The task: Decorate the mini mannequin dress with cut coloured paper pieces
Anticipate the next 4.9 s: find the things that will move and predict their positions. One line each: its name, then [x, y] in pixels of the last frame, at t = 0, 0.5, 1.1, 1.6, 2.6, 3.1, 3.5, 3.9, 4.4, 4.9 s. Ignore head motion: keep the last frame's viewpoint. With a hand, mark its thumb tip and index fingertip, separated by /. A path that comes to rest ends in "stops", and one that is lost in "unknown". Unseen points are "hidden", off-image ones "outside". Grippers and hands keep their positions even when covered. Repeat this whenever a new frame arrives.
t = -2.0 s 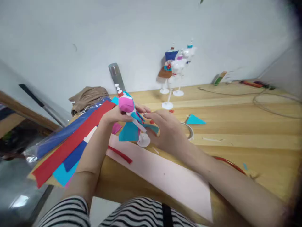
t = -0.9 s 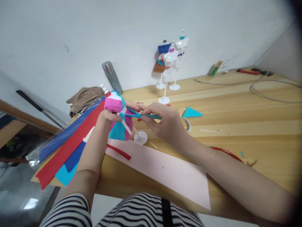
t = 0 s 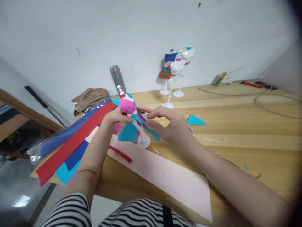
mini mannequin in pink and teal paper dress: [131, 120] [140, 121] [140, 119] [140, 115] [147, 114] [149, 115] [146, 112] [135, 106] [135, 111] [132, 113]
teal paper skirt panel: [151, 131] [157, 131] [158, 129] [156, 129] [162, 129] [164, 129] [162, 125] [149, 118] [148, 121] [148, 126]
left hand: [133, 124]/[147, 113] [143, 126]/[152, 112] [139, 123]/[150, 110] [141, 120]/[146, 110] [141, 125]/[149, 110] [141, 124]/[147, 114] [141, 120]/[141, 112] [130, 113]/[132, 107] [128, 115]/[134, 107] [126, 117]/[136, 105]
right hand: [147, 120]/[150, 125] [143, 120]/[146, 122] [145, 120]/[147, 123] [175, 110]/[181, 113] [145, 138]/[159, 144] [159, 141]/[173, 143] [171, 132]/[179, 136] [179, 124]/[185, 129] [137, 104]/[131, 79] [119, 89]/[119, 92]

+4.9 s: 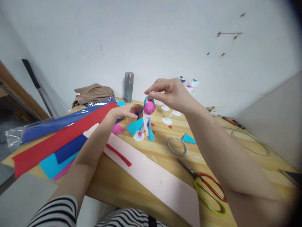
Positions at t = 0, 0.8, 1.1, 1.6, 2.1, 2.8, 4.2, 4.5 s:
mini mannequin in pink and teal paper dress: [145, 117] [156, 115] [156, 115] [159, 116] stops
white tape roll: [177, 146] [177, 146] [177, 146] [177, 146] [179, 145] [182, 141] [173, 152] [172, 154]
teal paper skirt panel: [151, 133] [160, 140] stops
left hand: [138, 119]/[147, 111] [143, 105]/[144, 102] [156, 98]/[155, 97] [151, 88]/[151, 94] outside/[202, 225] [194, 186]/[174, 184] [161, 145]/[161, 141] [168, 153]/[167, 146]
right hand: [148, 93]/[146, 96] [159, 92]/[163, 99] [158, 93]/[162, 100] [181, 105]/[179, 103] [193, 151]/[187, 153] [187, 144]/[188, 145] [186, 157]/[179, 153] [177, 154]/[173, 150]

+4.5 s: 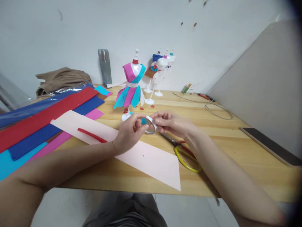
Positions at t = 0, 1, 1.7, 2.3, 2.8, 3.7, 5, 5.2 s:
white tape roll: [149, 125] [139, 121] [143, 123] [146, 123] [147, 124] [154, 118] [158, 122] [157, 121]
scissors with red and yellow handles: [180, 149] [180, 149] [180, 149] [180, 149] [180, 149] [181, 148] [165, 139] [163, 138]
left hand: [146, 126]/[144, 119] [143, 131]/[142, 134] [147, 126]/[143, 126] [143, 122]/[141, 126] [139, 120]/[138, 125] [144, 118]/[142, 121] [150, 121]/[148, 126] [150, 122]/[147, 126]
right hand: [153, 123]/[151, 122] [139, 131]/[142, 128] [147, 129]/[148, 132] [149, 127]/[150, 131] [152, 126]/[152, 129] [187, 153]/[178, 141] [168, 130]/[157, 140] [164, 128]/[156, 137]

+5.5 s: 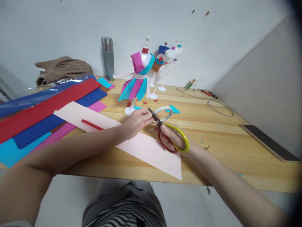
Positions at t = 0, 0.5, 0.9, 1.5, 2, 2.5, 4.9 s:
white tape roll: [163, 114] [156, 112] [163, 118] [169, 125] [168, 111] stops
scissors with red and yellow handles: [167, 131] [185, 138] [178, 141] [178, 141] [178, 141] [178, 141] hidden
small snippet of white tape: hidden [148, 113] [154, 119] [147, 123] [142, 113] [141, 98] [167, 103]
left hand: [156, 112]/[151, 118] [154, 112]/[147, 116] [160, 121]/[152, 124] [143, 123]/[143, 126] [139, 113]/[136, 117] [139, 98]/[134, 107] [164, 102]/[163, 107]
right hand: [162, 124]/[157, 134] [179, 141]/[175, 134] [175, 126]/[171, 116] [172, 119]/[172, 121] [140, 113]/[149, 119] [141, 90]/[150, 102] unknown

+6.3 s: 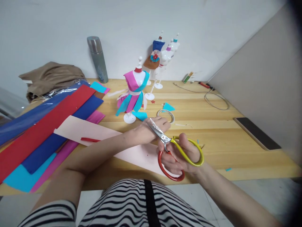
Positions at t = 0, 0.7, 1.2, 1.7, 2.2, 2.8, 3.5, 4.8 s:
scissors with red and yellow handles: [172, 147] [173, 149] [202, 151] [187, 150] stops
teal paper skirt panel: [141, 116] [141, 116] [141, 116] [141, 116] [141, 116] [141, 116] hidden [165, 113]
small snippet of white tape: hidden hidden [161, 120] [171, 133] [171, 134] [192, 120] [180, 82] [172, 105]
left hand: [165, 132]/[164, 135] [157, 128]/[160, 132] [157, 119]/[156, 122] [169, 132]/[166, 135] [172, 133]/[168, 136] [154, 128]/[159, 128] [153, 119]/[155, 122] [173, 114]/[164, 117]
right hand: [182, 133]/[161, 152] [183, 139]/[158, 154] [191, 159]/[182, 145] [180, 138]/[177, 135] [172, 136]/[171, 138] [192, 122]/[195, 126] [180, 86]/[182, 91] [172, 107]/[177, 108]

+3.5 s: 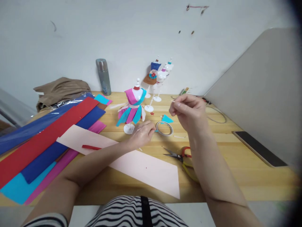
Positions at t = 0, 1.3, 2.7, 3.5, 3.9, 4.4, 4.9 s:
teal paper skirt panel: hidden [161, 126] [162, 128] [164, 134] [166, 123] [163, 130] [164, 131]
small snippet of white tape: [173, 98] [166, 118] hidden [168, 124] [186, 115] [192, 122] [199, 132]
left hand: [152, 130]/[153, 134] [168, 126]/[161, 128] [159, 123]/[154, 130] [160, 121]/[155, 131] [156, 114]/[147, 127] [158, 112]/[146, 125] [153, 125]/[155, 119]
right hand: [172, 102]/[175, 106] [166, 120]/[172, 120] [166, 118]/[172, 120] [165, 126]/[174, 127] [184, 116]/[192, 121] [171, 162]/[177, 166] [197, 136]/[196, 134]

